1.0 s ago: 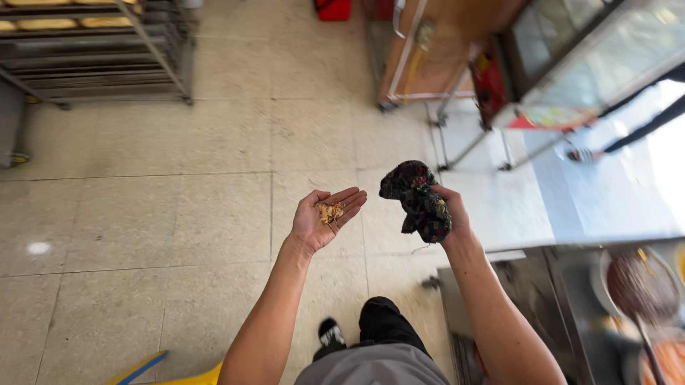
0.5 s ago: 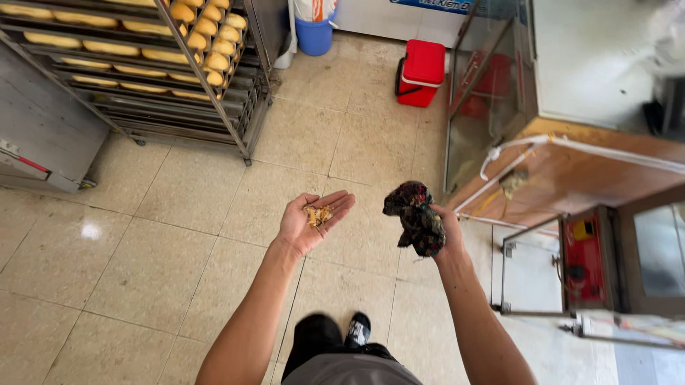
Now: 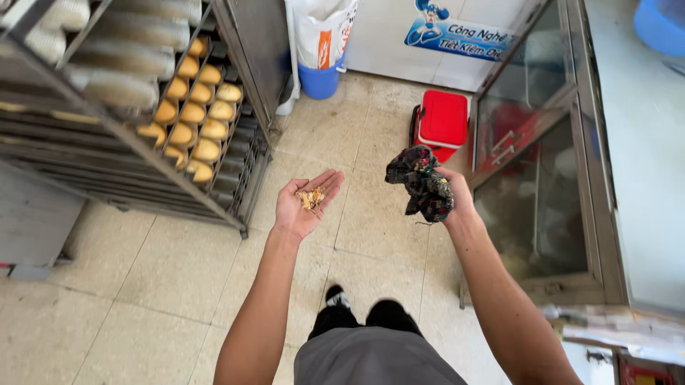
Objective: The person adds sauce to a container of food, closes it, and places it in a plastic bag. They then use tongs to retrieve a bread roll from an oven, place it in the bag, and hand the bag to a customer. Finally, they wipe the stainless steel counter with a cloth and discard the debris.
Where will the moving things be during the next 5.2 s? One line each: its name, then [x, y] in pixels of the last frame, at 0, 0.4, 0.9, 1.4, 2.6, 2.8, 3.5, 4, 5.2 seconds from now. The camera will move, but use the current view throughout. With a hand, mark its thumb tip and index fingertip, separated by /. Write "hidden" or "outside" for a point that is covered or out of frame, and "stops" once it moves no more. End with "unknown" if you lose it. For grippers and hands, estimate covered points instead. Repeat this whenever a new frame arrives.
dark patterned cloth: [422, 184] [383, 80] [347, 21] [293, 18] [268, 18] outside [486, 43] [600, 149] [621, 143]
handful of bread crumbs: [310, 198] [290, 85] [298, 42] hidden hidden hidden hidden hidden hidden
left hand: [305, 182]/[333, 171] [286, 69]/[311, 64] [294, 30]/[312, 26] [279, 25]/[288, 31] [265, 27]/[264, 32] [283, 2]/[282, 7] [478, 84]/[489, 84] [561, 134]/[575, 139] [557, 249]/[583, 276]
right hand: [433, 166]/[421, 166] [398, 73]/[388, 73] [358, 21]/[349, 25] [298, 17]/[295, 21] [304, 34]/[305, 41] [316, 29]/[317, 36] [493, 66]/[493, 65] [598, 185]/[599, 199] [570, 281]/[571, 281]

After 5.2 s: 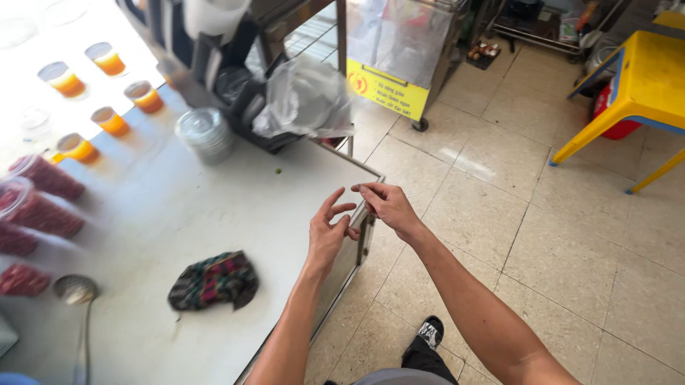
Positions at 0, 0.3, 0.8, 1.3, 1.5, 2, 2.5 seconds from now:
left hand: [346, 218]/[340, 189] [443, 174]/[440, 148] [490, 102]/[494, 100] [465, 33]/[472, 40] [467, 8]/[474, 15] outside outside
right hand: [361, 189]/[351, 190] [461, 155]/[449, 155] [553, 80]/[536, 85] [534, 15]/[522, 21] outside outside outside

